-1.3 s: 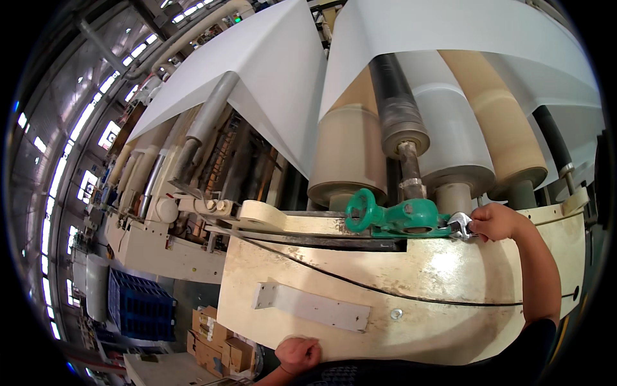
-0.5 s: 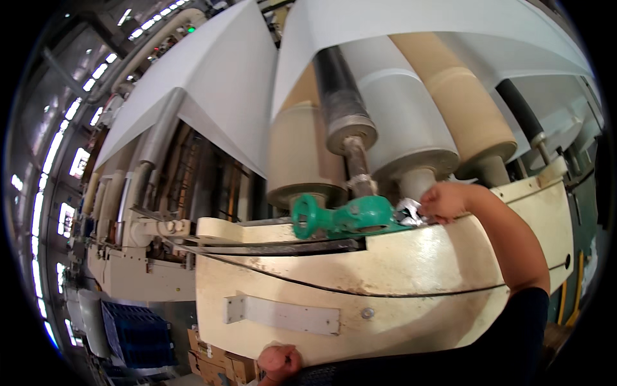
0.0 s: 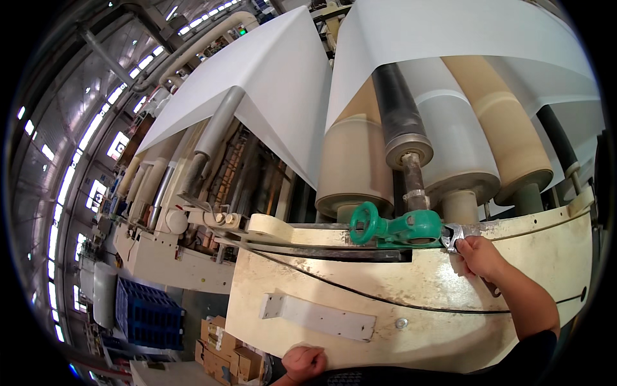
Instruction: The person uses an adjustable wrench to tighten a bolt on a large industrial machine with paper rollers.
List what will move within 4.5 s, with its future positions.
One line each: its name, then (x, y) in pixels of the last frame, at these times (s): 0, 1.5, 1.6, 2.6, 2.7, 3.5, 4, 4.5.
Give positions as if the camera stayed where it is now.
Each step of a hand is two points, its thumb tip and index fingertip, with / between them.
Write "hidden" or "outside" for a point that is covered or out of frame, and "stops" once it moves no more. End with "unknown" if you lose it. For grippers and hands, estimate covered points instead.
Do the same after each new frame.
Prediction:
silver adjustable wrench: (463, 247) (463, 229) (463, 231) (459, 251) (460, 252) (457, 225) (458, 238) (464, 228)
right hand: (458, 242)/(461, 260) (466, 230)/(474, 239) (465, 233)/(473, 243) (457, 247)/(456, 263) (457, 246)/(455, 262) (459, 227)/(470, 232) (460, 239)/(465, 246) (467, 229)/(476, 232)

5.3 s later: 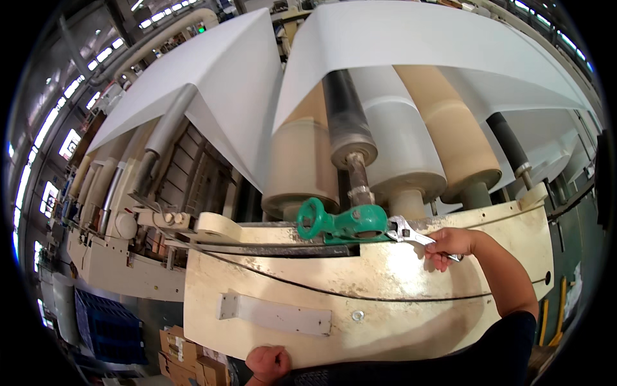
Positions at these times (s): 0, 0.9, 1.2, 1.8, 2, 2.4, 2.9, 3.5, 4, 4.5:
silver adjustable wrench: (416, 237) (416, 231) (411, 239) (411, 240) (418, 230) (409, 215) (409, 218) (402, 218) stops
right hand: (426, 249)/(425, 257) (428, 241)/(434, 249) (417, 251)/(419, 260) (417, 252)/(416, 258) (429, 238)/(434, 241) (415, 217)/(431, 214) (415, 217)/(433, 216) (401, 219)/(411, 222) (402, 217)/(415, 218) (402, 216)/(412, 216)

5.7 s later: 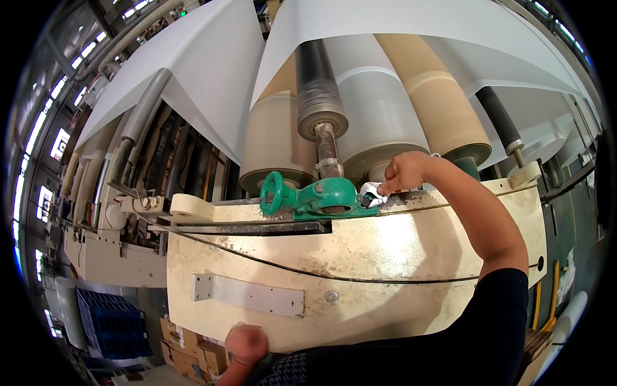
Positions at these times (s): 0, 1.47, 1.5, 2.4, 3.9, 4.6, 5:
silver adjustable wrench: (379, 192) (383, 195) (382, 196) (382, 195) (378, 195) (376, 193) (390, 202)
right hand: (379, 194)/(395, 191) (382, 196)/(398, 195) (382, 197)/(398, 196) (381, 195)/(398, 194) (377, 196)/(395, 194) (373, 191)/(389, 191) (391, 213)/(403, 214)

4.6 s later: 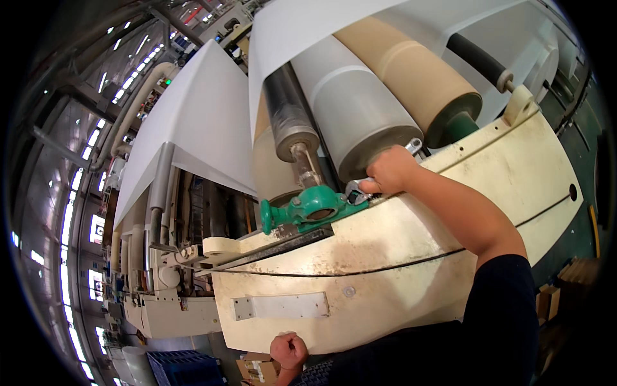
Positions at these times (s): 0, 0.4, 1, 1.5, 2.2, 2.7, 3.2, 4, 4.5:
silver adjustable wrench: (365, 186) (379, 191) (358, 286) (369, 278) (354, 254) (393, 279) (393, 279) (374, 270) (356, 311)
left hand: (293, 336)/(293, 335) (299, 335)/(301, 334) (306, 334)/(306, 335) (311, 340)/(311, 341) (283, 320)/(282, 317) (281, 316)/(278, 311) (284, 321)/(285, 320) (289, 324)/(290, 324) unknown
right hand: (363, 186)/(383, 179) (384, 200)/(401, 196) (376, 292)/(368, 278) (383, 289)/(379, 271) (373, 258)/(365, 246) outside/(396, 380) unknown

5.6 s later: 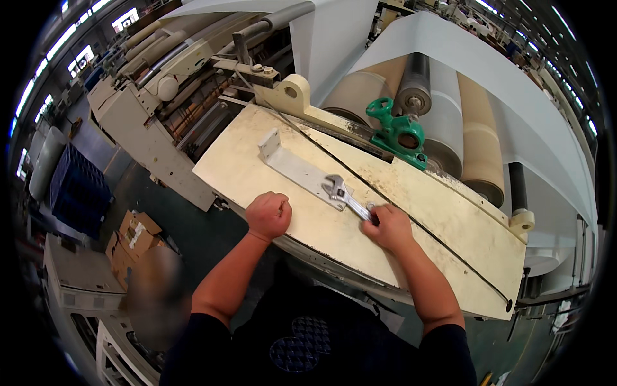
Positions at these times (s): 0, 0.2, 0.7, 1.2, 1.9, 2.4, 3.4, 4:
silver adjustable wrench: (352, 203) (357, 240) (381, 216) (368, 202) (372, 211) stops
left hand: (284, 201)/(286, 202) (283, 203)/(285, 204) (283, 202)/(284, 204) (281, 202)/(283, 202) (281, 202)/(282, 203) (249, 209)/(249, 205) (231, 289)/(233, 290) (244, 301)/(244, 298)
right hand: (368, 224)/(374, 221) (379, 250)/(385, 245) (392, 237)/(398, 235) (376, 224)/(382, 220) (341, 299)/(342, 298) (350, 311)/(352, 313) (331, 312)/(334, 312) (327, 310)/(330, 309)

